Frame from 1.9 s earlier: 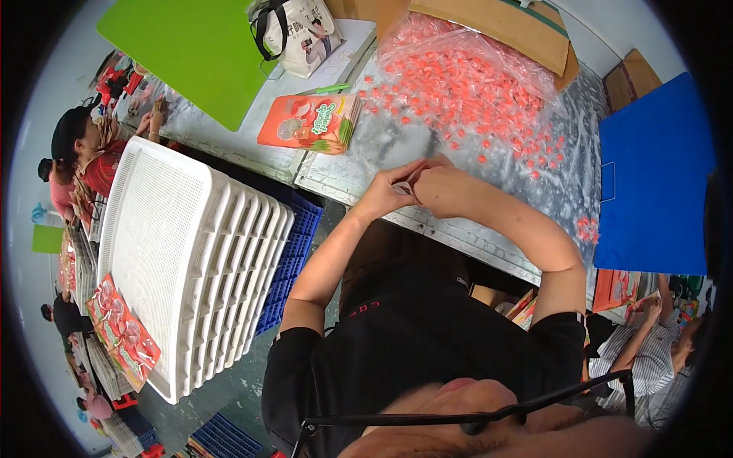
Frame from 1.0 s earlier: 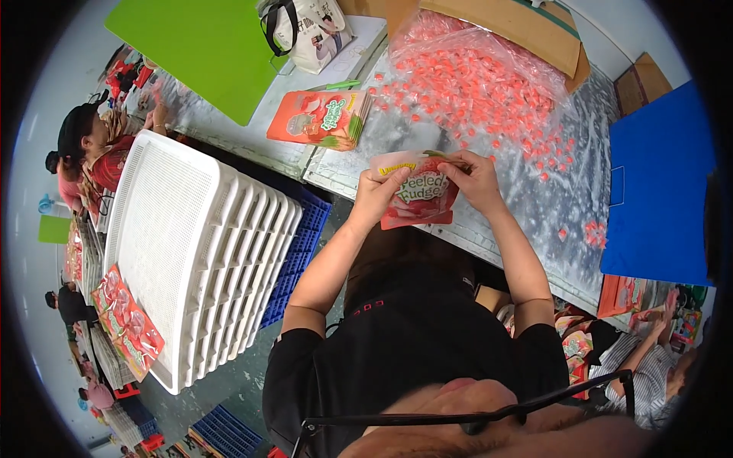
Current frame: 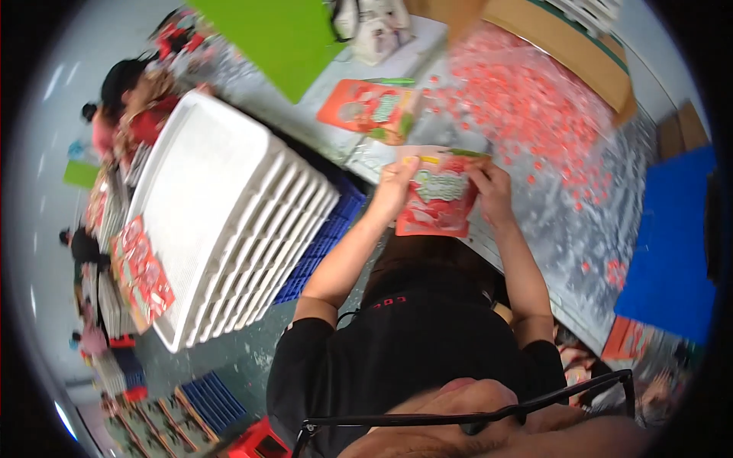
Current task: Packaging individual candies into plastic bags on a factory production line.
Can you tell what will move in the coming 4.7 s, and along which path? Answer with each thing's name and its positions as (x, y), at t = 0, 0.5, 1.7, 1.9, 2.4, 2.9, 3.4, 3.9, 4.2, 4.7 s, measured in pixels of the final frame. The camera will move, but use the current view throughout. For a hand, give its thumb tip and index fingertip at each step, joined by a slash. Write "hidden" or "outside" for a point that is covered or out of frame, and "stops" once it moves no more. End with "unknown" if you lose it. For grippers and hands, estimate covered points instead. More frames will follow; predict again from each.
red printed candy pouch: (436, 192) (366, 188) (164, 305) stops
red printed candy pouch: (364, 108) (364, 108) (364, 108) (366, 104) (398, 103) (438, 169) (454, 207) (434, 215) (421, 219) (418, 220)
handful of red wrapped candies: hidden hidden hidden hidden hidden hidden hidden (513, 145) (501, 161) (499, 195)
left hand: (415, 160)/(430, 169) (326, 162)/(329, 157) (312, 140)/(300, 130) (407, 117)/(393, 111) (414, 128)/(407, 131) (449, 192)/(444, 192) (452, 232)/(468, 183) (435, 220)/(452, 185) (425, 220)/(437, 184) (421, 221)/(431, 185)
right hand: (468, 167)/(463, 167) (423, 136)/(416, 130) (491, 182)/(484, 183) (490, 197)/(484, 199) (484, 186)/(484, 177) (449, 214)/(452, 200) (450, 231)/(449, 215) (485, 153)/(493, 139) (492, 172)/(491, 157) (513, 188)/(508, 172)

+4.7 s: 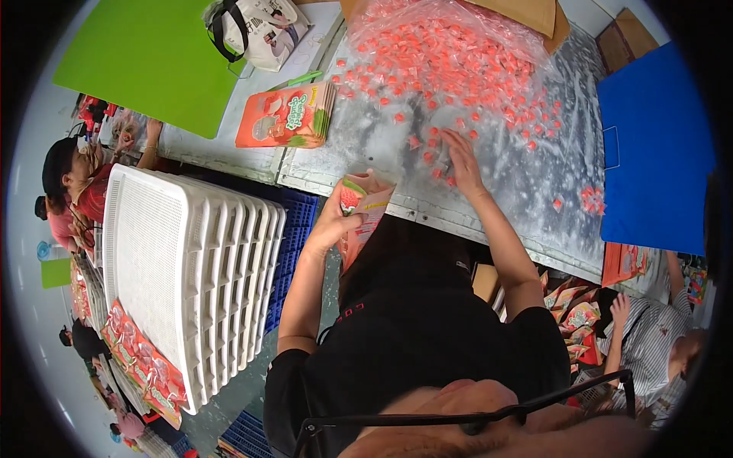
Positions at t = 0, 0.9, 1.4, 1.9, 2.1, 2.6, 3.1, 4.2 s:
red printed candy pouch: (362, 214) (366, 209) (386, 192) (379, 194) (399, 163) (366, 169) (343, 177) (337, 182)
handful of red wrapped candies: (438, 159) (439, 183) hidden hidden hidden hidden hidden hidden
handful of red wrapped candies: hidden hidden hidden hidden hidden (430, 131) (415, 154) (424, 161)
left hand: (362, 217)/(361, 176) (373, 212)/(371, 168) (404, 203)/(403, 159) (410, 177)/(391, 134) (410, 166)/(385, 123) (380, 174)/(347, 138) (360, 183)/(324, 152) (355, 187)/(321, 157)
right hand: (450, 147)/(441, 131) (433, 191)/(432, 175) (406, 172)/(408, 166) (390, 148)/(386, 145) (425, 137)/(427, 127) (440, 131)/(435, 117) (436, 167)/(434, 146) (440, 154)/(428, 143)

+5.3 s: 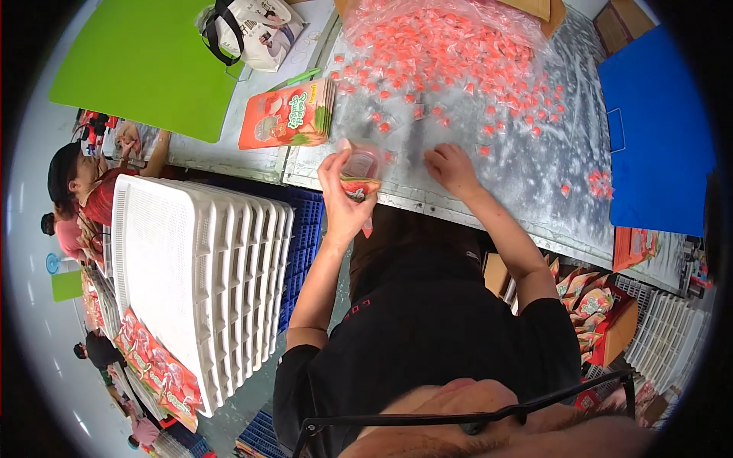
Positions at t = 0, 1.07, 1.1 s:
red printed candy pouch: (361, 181) (369, 194) (368, 193)
handful of red wrapped candies: (439, 166) (386, 188) (386, 188)
left hand: (371, 187)/(345, 152) (401, 196)/(372, 157) (400, 196)/(371, 157)
right hand: (428, 167)/(425, 153) (382, 185)/(381, 174) (380, 190)/(378, 178)

